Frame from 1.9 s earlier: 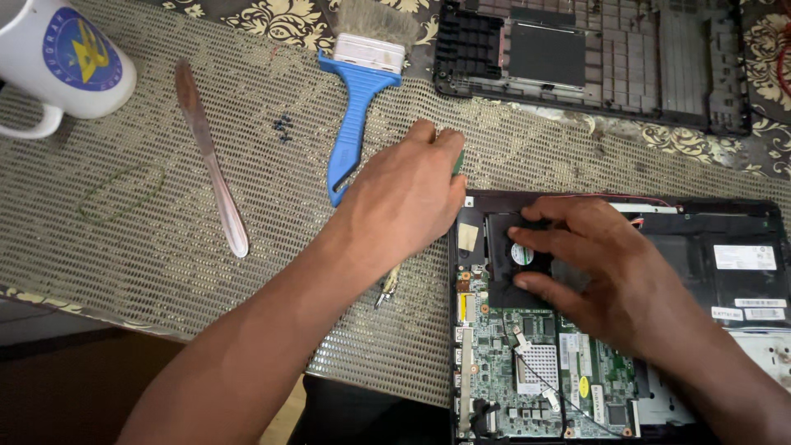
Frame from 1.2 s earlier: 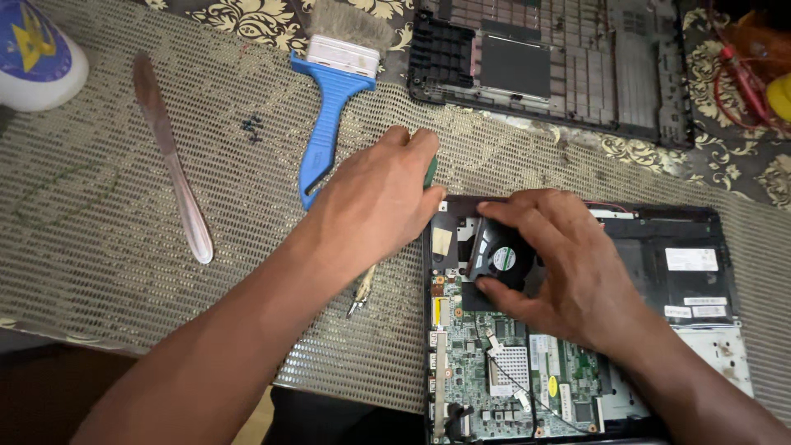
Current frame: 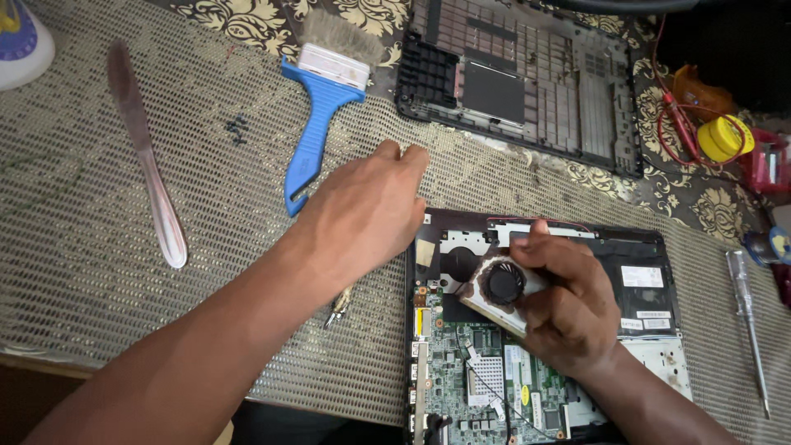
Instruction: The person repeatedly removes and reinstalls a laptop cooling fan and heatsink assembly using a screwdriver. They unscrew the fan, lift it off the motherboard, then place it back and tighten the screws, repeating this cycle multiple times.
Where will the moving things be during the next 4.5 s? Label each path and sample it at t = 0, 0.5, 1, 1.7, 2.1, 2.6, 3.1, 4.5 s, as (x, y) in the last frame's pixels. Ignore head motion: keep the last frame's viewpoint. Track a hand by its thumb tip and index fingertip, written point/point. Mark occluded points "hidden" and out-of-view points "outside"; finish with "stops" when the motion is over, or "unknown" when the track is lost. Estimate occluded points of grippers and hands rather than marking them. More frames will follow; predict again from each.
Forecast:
black and silver laptop cooling fan: (502, 286) (495, 280) (503, 282) (504, 274) (501, 264) (494, 251) (486, 268) (475, 283)
left hand: (416, 202)/(412, 180) (441, 193)/(429, 191) (482, 262)/(505, 220) (474, 277)/(475, 253) (467, 268)/(464, 249) (451, 269)/(479, 236) (460, 268)/(486, 226) (427, 252)/(428, 272)
right hand: (518, 282)/(532, 310) (520, 273)/(527, 308) (506, 291)/(535, 306) (506, 247)/(538, 244) (553, 250)/(544, 256) (518, 257)/(521, 235) (520, 255)/(516, 255) (483, 326)/(480, 249)

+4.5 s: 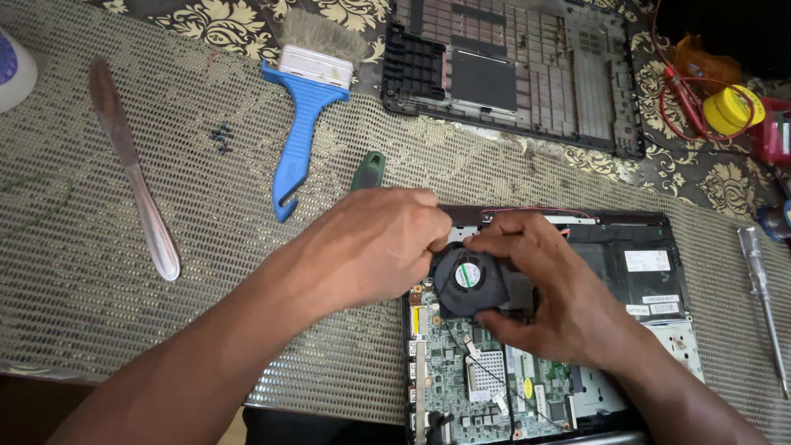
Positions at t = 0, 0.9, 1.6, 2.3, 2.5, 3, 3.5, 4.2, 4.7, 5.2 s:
black and silver laptop cooling fan: (468, 277) (480, 272) (471, 265) (470, 259) stops
left hand: (417, 248)/(420, 268) (419, 253)/(420, 265) (437, 276)/(431, 268) (426, 218)/(418, 216) (426, 221)/(419, 213) (453, 247)/(438, 241) (446, 256)/(436, 235) (451, 252)/(441, 231) (423, 218)/(404, 237) (434, 228)/(422, 233)
right hand: (480, 320)/(472, 242) (501, 290)/(496, 239) (502, 298)/(476, 213) (484, 295)/(483, 213) (483, 295)/(489, 212) (482, 305)/(485, 220) (481, 298)/(486, 224) (486, 299)/(496, 224) (484, 295)/(487, 222) (484, 294)/(487, 220)

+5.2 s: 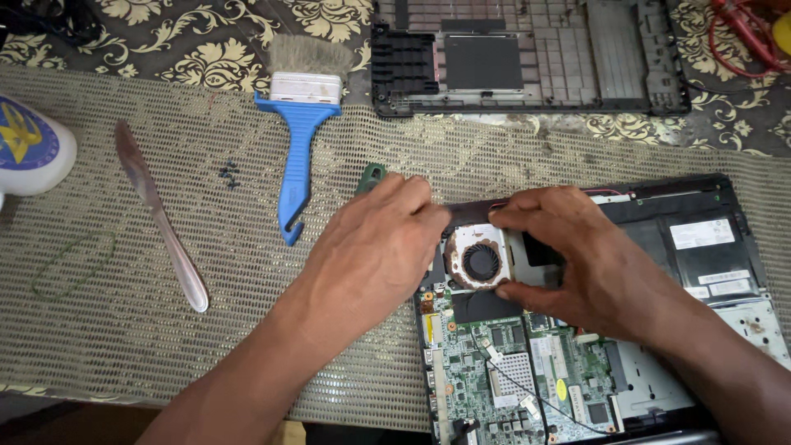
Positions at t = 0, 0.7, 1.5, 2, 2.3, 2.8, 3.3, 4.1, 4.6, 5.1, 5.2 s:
black and silver laptop cooling fan: (478, 257) (496, 267) (509, 267) (476, 279) (473, 284) (486, 281) (470, 266) (477, 248) stops
left hand: (436, 233)/(426, 239) (458, 258)/(480, 255) (467, 263)/(495, 270) (434, 241)/(453, 242) (432, 241)/(439, 259) (456, 236)/(478, 246) (458, 279)/(474, 237) (447, 233)/(450, 209) (445, 229)/(444, 221) (451, 243)/(446, 234) (449, 237)/(442, 232)
right hand: (501, 294)/(492, 217) (505, 293)/(522, 239) (492, 285)/(514, 264) (492, 314)/(483, 240) (491, 316)/(477, 250) (507, 279)/(503, 244) (506, 299)/(495, 201) (487, 292)/(489, 204) (497, 288)/(490, 211) stops

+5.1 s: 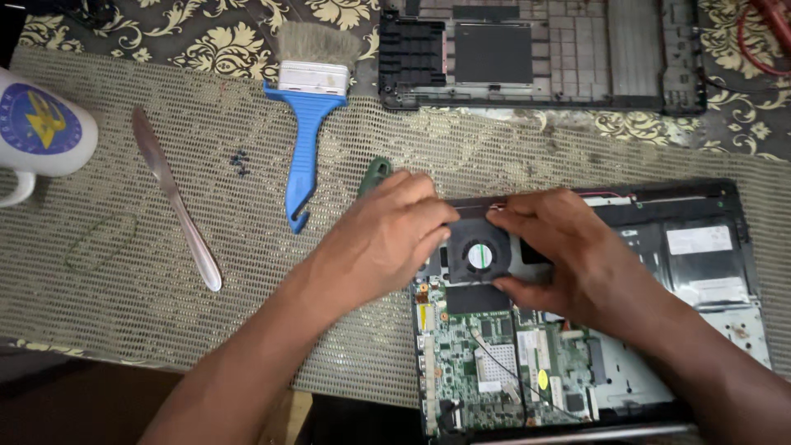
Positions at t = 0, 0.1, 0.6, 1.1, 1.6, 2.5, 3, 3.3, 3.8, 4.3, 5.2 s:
black and silver laptop cooling fan: (477, 252) (478, 249) (476, 249) (479, 249) (460, 253) (477, 250) (479, 253) (483, 260) (472, 256) (475, 242) (460, 216)
left hand: (450, 239)/(446, 230) (448, 234)/(442, 229) (442, 231)/(431, 229) (451, 231)/(436, 229) (419, 259)/(436, 235) (443, 225)/(454, 234) (445, 216)/(464, 225) (449, 218)/(470, 231) (437, 228)/(454, 227) (458, 218)/(466, 207) (442, 220)/(453, 191)
right hand: (494, 284)/(491, 212) (496, 282)/(491, 215) (492, 284)/(490, 210) (498, 284)/(500, 212) (497, 263)/(529, 185) (529, 244)/(504, 200) (512, 267)/(499, 202) (490, 289)/(496, 205) (481, 284)/(470, 220) (466, 276)/(485, 189) (437, 300)/(446, 287)

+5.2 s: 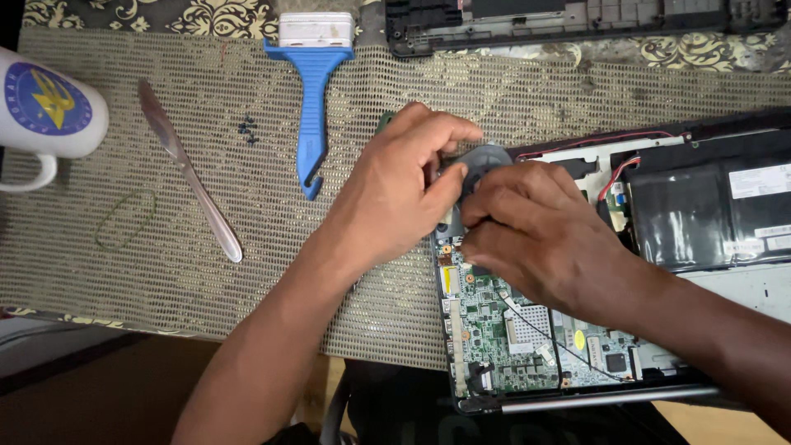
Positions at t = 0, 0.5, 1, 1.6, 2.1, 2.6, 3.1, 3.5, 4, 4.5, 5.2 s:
black and silver laptop cooling fan: (482, 168) (470, 164) (456, 195) (453, 200) (455, 204) (465, 191) (473, 186) (492, 137) (501, 172) (510, 194) (501, 200)
left hand: (462, 175)/(473, 141) (451, 176)/(472, 142) (427, 159)/(461, 132) (425, 169)/(463, 136) (427, 176)/(461, 142) (428, 174)/(461, 129) (447, 181)/(466, 131) (464, 146)/(455, 97) (472, 204)/(474, 115) (470, 206)/(473, 173) (468, 184)/(457, 193)
right hand: (461, 261)/(469, 247) (458, 251)/(479, 259) (469, 238)/(480, 269) (462, 235)/(490, 263) (476, 227)/(498, 262) (505, 230)/(467, 232) (508, 202)/(495, 123) (523, 183)/(515, 99) (539, 142)/(527, 139) (523, 176)/(517, 147) (524, 242)/(499, 167)

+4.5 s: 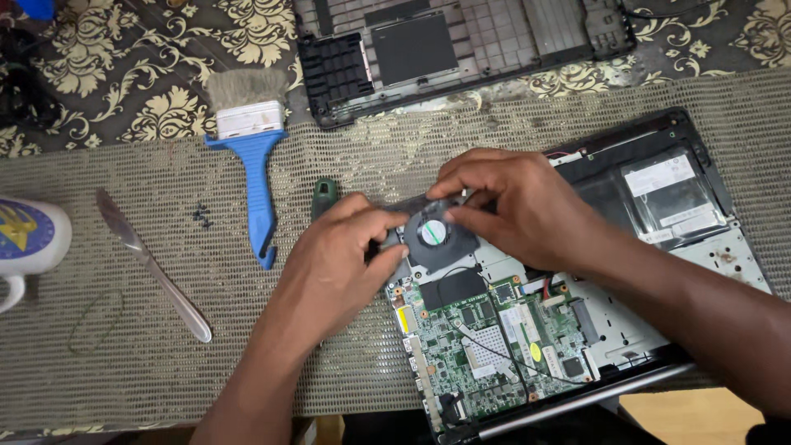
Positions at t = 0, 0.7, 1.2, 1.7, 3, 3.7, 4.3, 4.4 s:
left hand: (405, 252)/(405, 221) (398, 233)/(390, 243) (376, 227)/(365, 252) (396, 243)/(380, 253) (404, 260)/(387, 257) (431, 285)/(401, 236) (435, 281)/(410, 219) (435, 281)/(413, 217)
right hand: (442, 218)/(430, 195) (462, 274)/(424, 212) (464, 279)/(425, 214) (459, 276)/(424, 214) (460, 277)/(438, 205) (472, 257)/(449, 210) stops

